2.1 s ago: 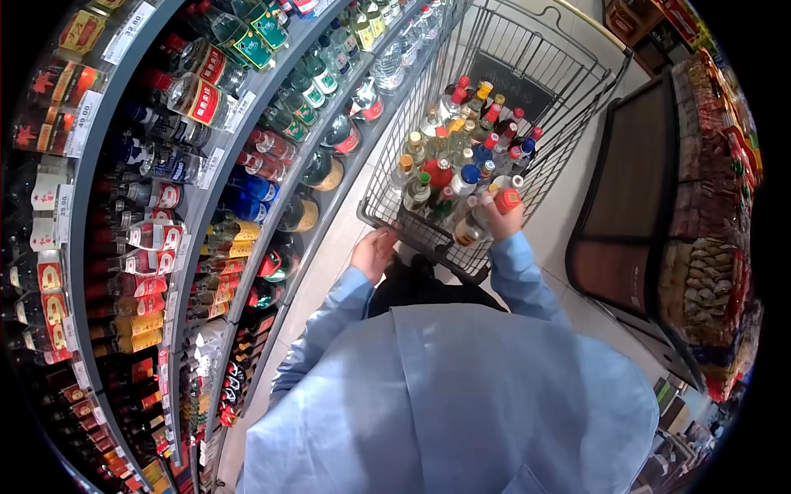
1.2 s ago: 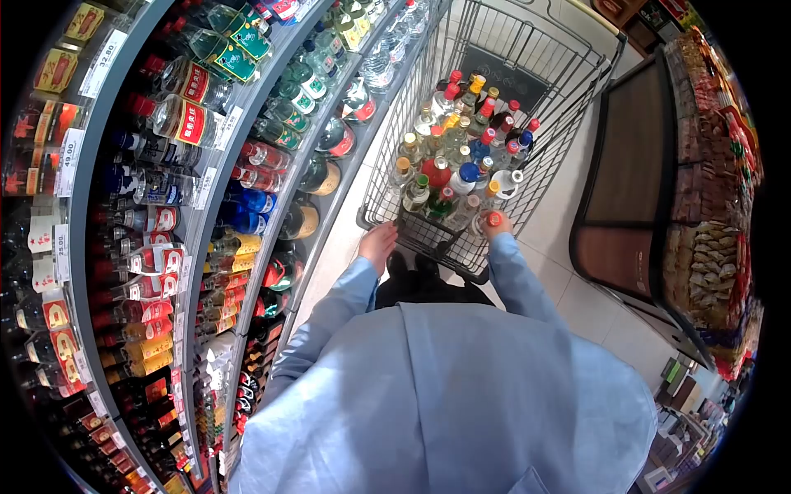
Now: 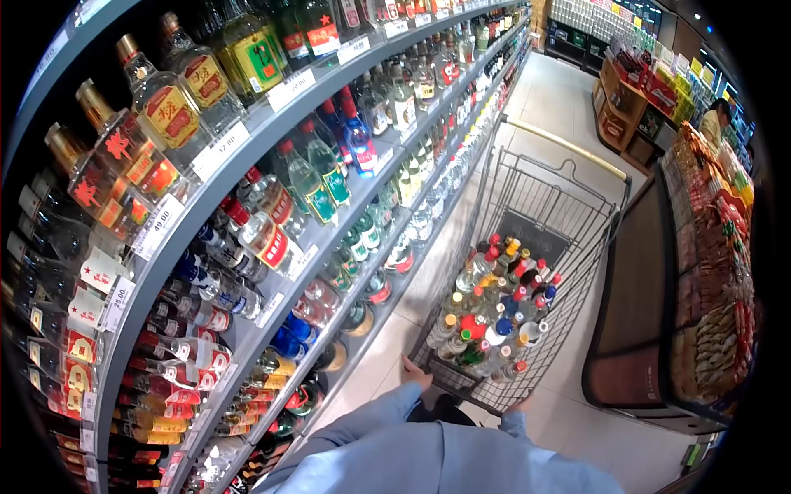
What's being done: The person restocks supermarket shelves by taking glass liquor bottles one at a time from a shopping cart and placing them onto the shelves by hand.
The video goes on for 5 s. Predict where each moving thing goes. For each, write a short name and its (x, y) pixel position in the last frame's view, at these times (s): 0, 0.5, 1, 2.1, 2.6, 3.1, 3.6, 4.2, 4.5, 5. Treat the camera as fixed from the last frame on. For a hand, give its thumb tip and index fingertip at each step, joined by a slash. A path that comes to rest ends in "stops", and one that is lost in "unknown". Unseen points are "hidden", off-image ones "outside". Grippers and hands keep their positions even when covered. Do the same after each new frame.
wire shopping cart: (522, 282) (520, 247) (531, 182) (529, 92) (540, 87) (554, 76) (516, 52) stops
clear red-capped bottle with orange label: (508, 372) (508, 372) (508, 372) (508, 372) (508, 372) (508, 372) (556, 183) (565, 136) (542, 84) outside
left hand: (433, 373)/(399, 356) (444, 351)/(408, 331) (456, 309)/(423, 290) (493, 203)/(468, 187) (502, 176)/(480, 161) (507, 161)/(491, 144) (544, 165)/(546, 164) (557, 154)/(559, 143) (539, 101)/(538, 99) (487, 23)/(470, 7)
right hand: (529, 392)/(532, 386) (537, 370)/(536, 364) (546, 331)/(544, 330) (570, 232)/(561, 237) (566, 208)/(568, 215) (565, 184)/(575, 177) (550, 180)/(555, 179) (564, 118)/(567, 121) (544, 61)/(543, 65) outside

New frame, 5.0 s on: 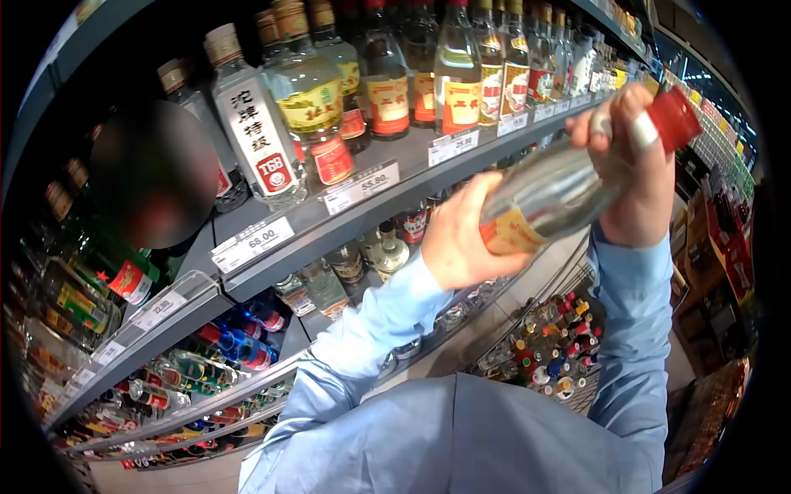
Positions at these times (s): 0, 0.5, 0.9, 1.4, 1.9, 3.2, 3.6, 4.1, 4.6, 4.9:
clear red-capped bottle with orange label: (562, 191) (445, 63) (421, 75) (421, 81) (419, 81) hidden hidden hidden hidden hidden
clear square T68 bottle: (507, 412) (507, 412) (507, 412) (507, 412) (507, 412) (507, 412) (507, 412) (508, 419) (509, 436) (513, 417)
left hand: (525, 252)/(503, 178) (438, 114)/(389, 64) (426, 113)/(413, 88) (432, 108)/(426, 100) (431, 117)/(385, 88) (515, 368)/(517, 367) (506, 396)/(507, 394) (504, 396)/(505, 394) (527, 415)/(547, 389) (541, 396)/(550, 375)
right hand: (631, 97)/(616, 112) outside outside outside (392, 2)/outside (560, 381)/(564, 377) (536, 392)/(546, 387) (532, 392)/(539, 388) (569, 389)/(571, 388) (592, 348)/(591, 348)

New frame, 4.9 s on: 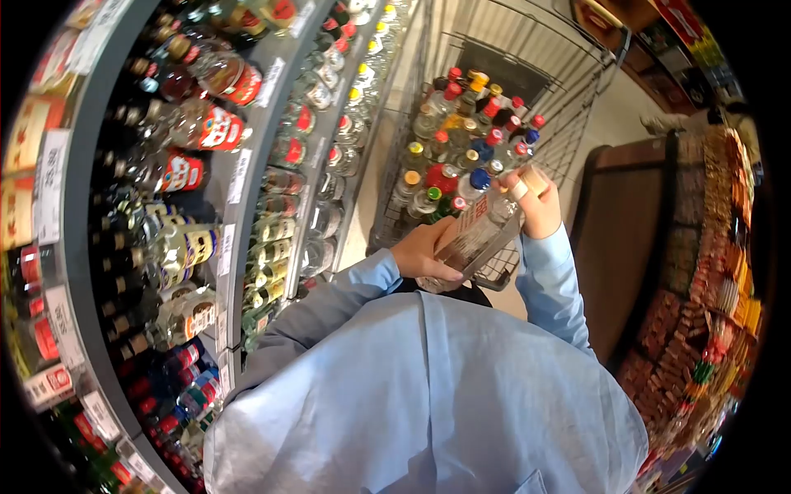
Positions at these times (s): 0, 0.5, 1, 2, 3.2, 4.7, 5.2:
clear square T68 bottle: (473, 235) (263, 308) (180, 471) hidden (64, 432) (53, 407) (53, 407)
left hand: (457, 278)/(463, 229) (297, 333)/(310, 293) (236, 467)/(197, 411) unknown
right hand: (507, 182)/(506, 179) (247, 193)/(242, 177) (134, 444)/(123, 435) unknown

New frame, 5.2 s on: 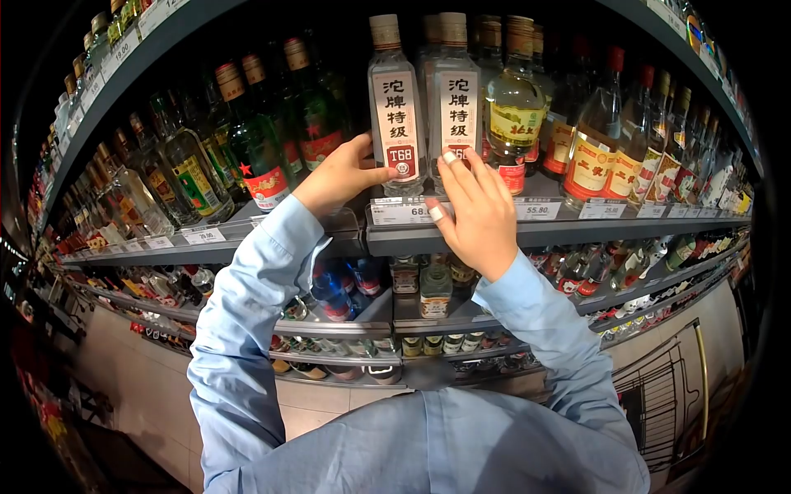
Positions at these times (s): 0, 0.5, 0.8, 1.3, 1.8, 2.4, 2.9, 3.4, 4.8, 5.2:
green bottle with red star label: hidden hidden hidden hidden hidden hidden (554, 446) (535, 451) (583, 446) (579, 399)
left hand: (398, 171)/(391, 141) (382, 170)/(361, 123) (438, 337)/(447, 326) (462, 372)/(467, 368) (499, 385)/(500, 387) (537, 407)/(536, 410) (544, 435)/(545, 434) (522, 449)/(524, 448) (532, 457)/(554, 445) (543, 393)/(551, 426)
right hand: (437, 200)/(447, 163) (454, 219)/(462, 180) (476, 315)/(476, 295) (477, 376)/(473, 371) (507, 386)/(504, 385) (536, 419)/(540, 411) (573, 468)/(577, 465) (531, 448)/(538, 447) (623, 432)/(611, 439) (631, 369)/(625, 363)

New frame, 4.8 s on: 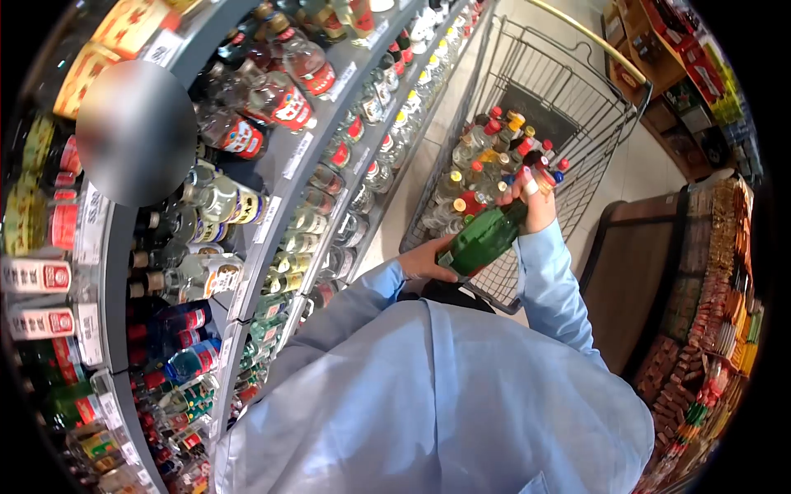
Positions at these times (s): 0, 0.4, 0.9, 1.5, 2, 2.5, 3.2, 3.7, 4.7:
green bottle with red star label: (487, 235) (363, 258) (213, 361) (220, 356) (223, 353) (240, 359) (260, 324) (248, 325) (130, 473)
left hand: (454, 282)/(468, 239) (338, 271)/(399, 282) (193, 362)/(225, 317) (222, 361)/(246, 342) (212, 387)/(217, 359) (217, 394)/(247, 340) (240, 369)/(271, 319) (263, 377)/(228, 316) (183, 475)/(114, 462)
right hand: (525, 171)/(519, 189) (383, 149)/(378, 140) (127, 317)/(134, 287) (166, 351)/(178, 336) (167, 307)/(181, 312) (186, 309)/(186, 305) (212, 257)/(220, 254) (184, 268)/(189, 260) unknown

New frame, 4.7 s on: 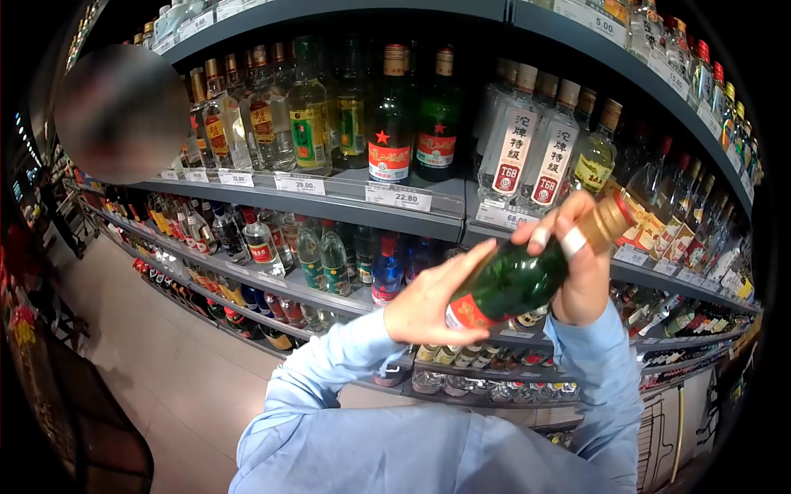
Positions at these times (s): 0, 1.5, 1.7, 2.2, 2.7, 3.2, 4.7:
green bottle with red star label: (519, 278) (445, 141) (444, 140) (439, 139) (435, 137) (432, 138) hidden
left hand: (484, 331)/(489, 240) (415, 157)/(394, 110) (397, 159)/(359, 103) (389, 167)/(372, 123) (388, 167)/(370, 122) (388, 164)/(352, 111) (511, 442)/(516, 438)
right hand: (563, 219)/(563, 225) (437, 73)/(456, 65) (452, 121)/(483, 93) (441, 166)/(468, 122) (435, 167)/(467, 122) (443, 167)/(476, 122) (532, 457)/(550, 455)

